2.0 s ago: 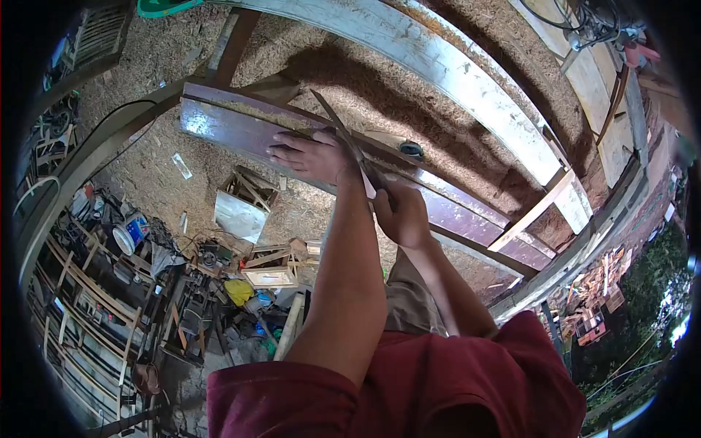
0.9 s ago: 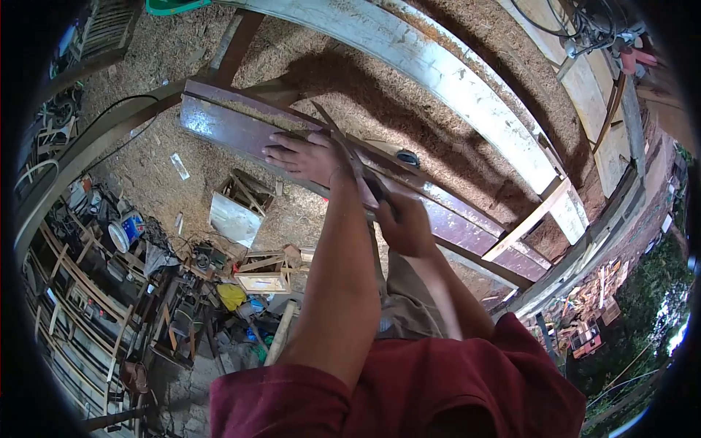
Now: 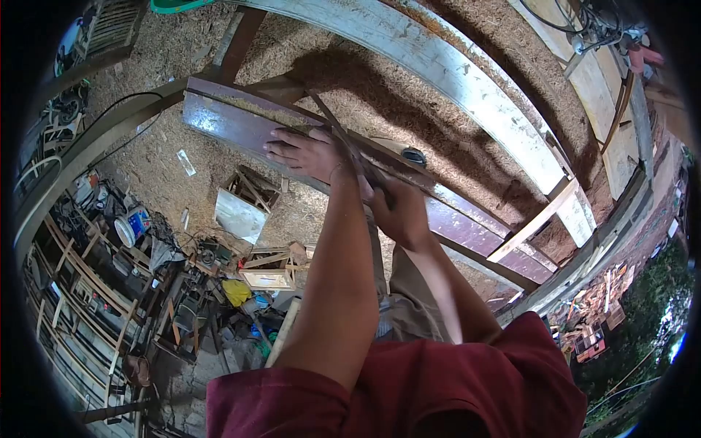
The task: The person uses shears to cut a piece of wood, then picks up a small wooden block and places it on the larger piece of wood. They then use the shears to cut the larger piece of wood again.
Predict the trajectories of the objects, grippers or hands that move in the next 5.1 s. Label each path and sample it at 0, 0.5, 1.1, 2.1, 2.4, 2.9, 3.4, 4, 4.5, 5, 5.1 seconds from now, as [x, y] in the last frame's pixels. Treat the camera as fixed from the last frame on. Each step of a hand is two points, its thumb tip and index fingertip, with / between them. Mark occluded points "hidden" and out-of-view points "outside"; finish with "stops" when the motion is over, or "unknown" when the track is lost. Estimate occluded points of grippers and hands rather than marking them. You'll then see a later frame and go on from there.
hand saw with dark handle: [354, 152] [372, 176] [360, 163] [364, 163] [361, 159] [361, 160] [367, 165] [361, 157] [368, 167] stops
right hand: [380, 190]/[384, 194] [395, 223]/[396, 230] [385, 206]/[386, 209] [391, 216]/[392, 223] [385, 206]/[387, 216] [382, 205]/[386, 210] [391, 217]/[390, 220] [384, 209]/[387, 215] [392, 217]/[394, 223] [387, 224]/[387, 223] [387, 221]/[387, 220]

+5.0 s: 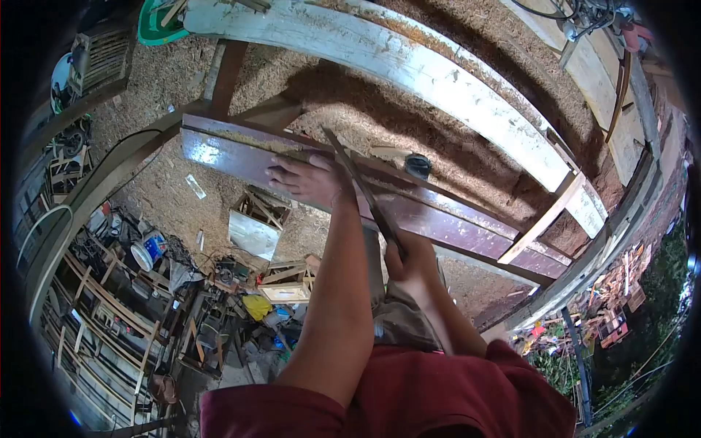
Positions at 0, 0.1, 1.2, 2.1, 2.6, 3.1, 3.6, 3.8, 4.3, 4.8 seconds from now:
hand saw with dark handle: [369, 197] [368, 193] [366, 190] [310, 168] [335, 199] [355, 231] [367, 284] [410, 242] [415, 242] [423, 245]
small light wooden block: hidden hidden hidden hidden [348, 163] [346, 166] [350, 162] [348, 165] [347, 166] [342, 191]
left hand: [309, 158]/[271, 163] [309, 156]/[270, 160] [311, 157]/[272, 159] [315, 149]/[277, 155] [318, 154]/[274, 158] [316, 155]/[271, 159] [316, 153]/[273, 160] [315, 153]/[271, 159] [312, 154]/[272, 160] [310, 179]/[289, 169]
right hand: [387, 246]/[387, 244] [387, 243]/[388, 241] [386, 236]/[390, 240] [303, 133]/[298, 166] [342, 160]/[319, 176] [372, 261]/[369, 242] [405, 344]/[403, 310] [445, 296]/[437, 282] [439, 279]/[439, 269] [442, 277]/[444, 266]

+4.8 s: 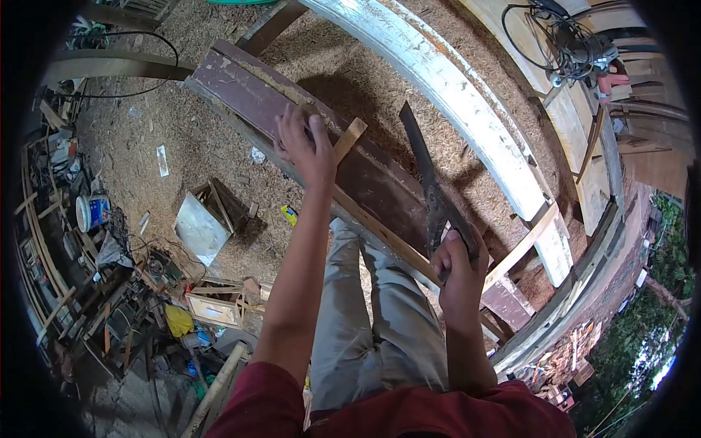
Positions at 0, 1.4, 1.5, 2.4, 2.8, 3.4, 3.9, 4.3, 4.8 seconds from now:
hand saw with dark handle: [433, 192] [431, 194] [431, 195] [422, 188] [420, 186] [405, 180] [401, 167] [395, 156] [399, 153]
small light wooden block: [345, 143] [356, 143] [356, 145] [344, 131] [342, 137] [335, 126] [347, 123] stops
left hand: [321, 118]/[302, 104] [357, 154]/[347, 143] [357, 155]/[347, 141] [353, 156]/[351, 138] [336, 145]/[329, 131] [327, 119]/[298, 110] [340, 115]/[304, 105] [334, 113]/[303, 103] [328, 115]/[295, 106]
right hand: [452, 229]/[450, 225] [443, 234]/[444, 224] [442, 232]/[444, 223] [440, 222]/[436, 224] [440, 222]/[436, 223] [425, 223]/[422, 221] [422, 212]/[420, 202] [420, 188]/[414, 179] [424, 185]/[420, 185]

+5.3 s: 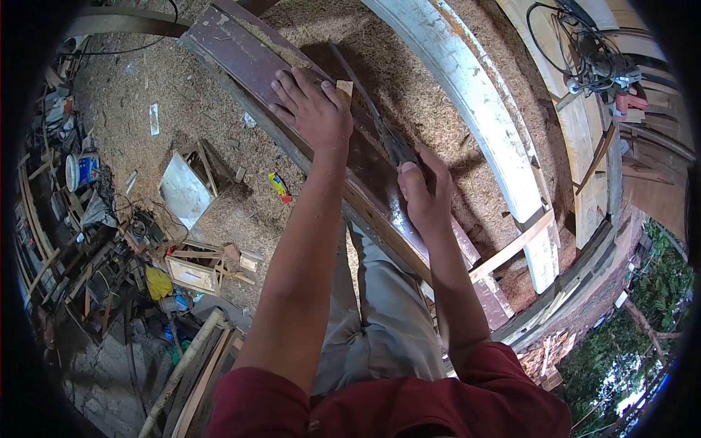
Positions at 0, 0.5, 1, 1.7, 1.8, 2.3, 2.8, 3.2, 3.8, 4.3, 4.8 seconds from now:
hand saw with dark handle: [383, 128] [379, 125] [381, 122] [369, 105] [368, 104] [357, 91] [361, 101] [369, 109] [368, 94] [377, 98] [372, 83]
right hand: [399, 166]/[402, 158] [400, 162]/[406, 150] [404, 159]/[409, 148] [397, 139]/[402, 145] [397, 137]/[402, 143] [371, 121]/[379, 95] [385, 131]/[388, 108] [390, 146]/[393, 124] [385, 132]/[388, 111] [394, 143]/[400, 118] [389, 119]/[394, 101]

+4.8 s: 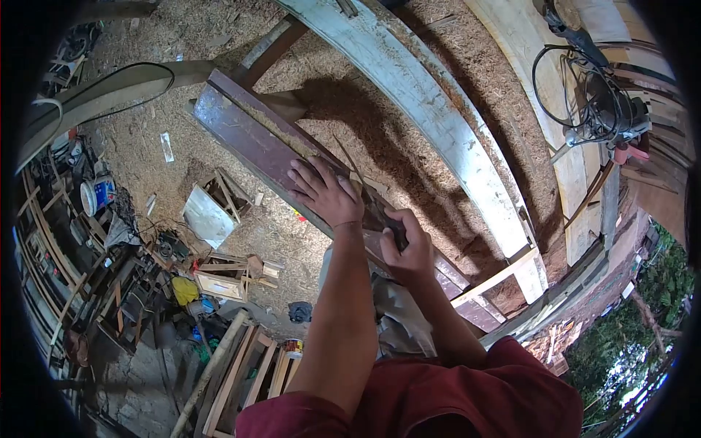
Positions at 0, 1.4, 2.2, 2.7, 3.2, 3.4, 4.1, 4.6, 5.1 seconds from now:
hand saw with dark handle: [372, 197] [381, 226] [370, 208] [368, 198] [380, 213] [378, 214] [410, 245] [412, 259] [420, 263]
small light wooden block: [356, 186] [356, 187] [354, 187] [354, 185] [354, 185] [353, 182] [354, 189] [367, 207] [369, 214]
left hand: [343, 177]/[310, 156] [344, 178]/[310, 158] [341, 178]/[311, 158] [342, 180]/[312, 161] [342, 178]/[310, 158] [343, 178]/[310, 158] [338, 177]/[314, 163] [361, 190]/[355, 180] [356, 214]/[362, 204]
right hand: [386, 233]/[391, 214] [391, 258]/[397, 240] [384, 248]/[389, 230] [387, 247]/[390, 226] [392, 252]/[396, 232] [390, 251]/[394, 232] [414, 273]/[420, 261] [415, 289]/[420, 279] [422, 291]/[428, 280]

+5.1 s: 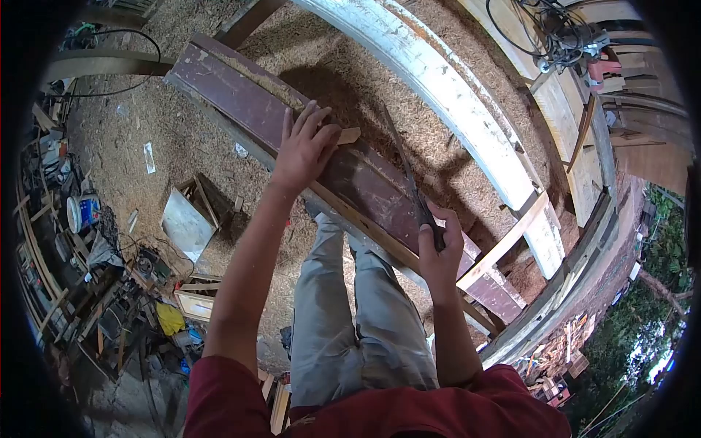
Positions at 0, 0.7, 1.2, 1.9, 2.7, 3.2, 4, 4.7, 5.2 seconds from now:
hand saw with dark handle: [414, 186] [401, 181] [380, 162] [377, 154] [379, 149] [368, 137] [366, 136] [370, 139] [373, 144]
left hand: [330, 144]/[334, 127] [325, 110]/[314, 89] [305, 82]/[272, 73] [305, 78]/[258, 80] stops
right hand: [424, 226]/[429, 210] [413, 213]/[417, 196] [398, 195]/[399, 178] [395, 182]/[394, 164] [407, 179]/[401, 160] [394, 165]/[389, 145] [396, 164]/[388, 144] [399, 171]/[392, 153] [404, 176]/[397, 157]

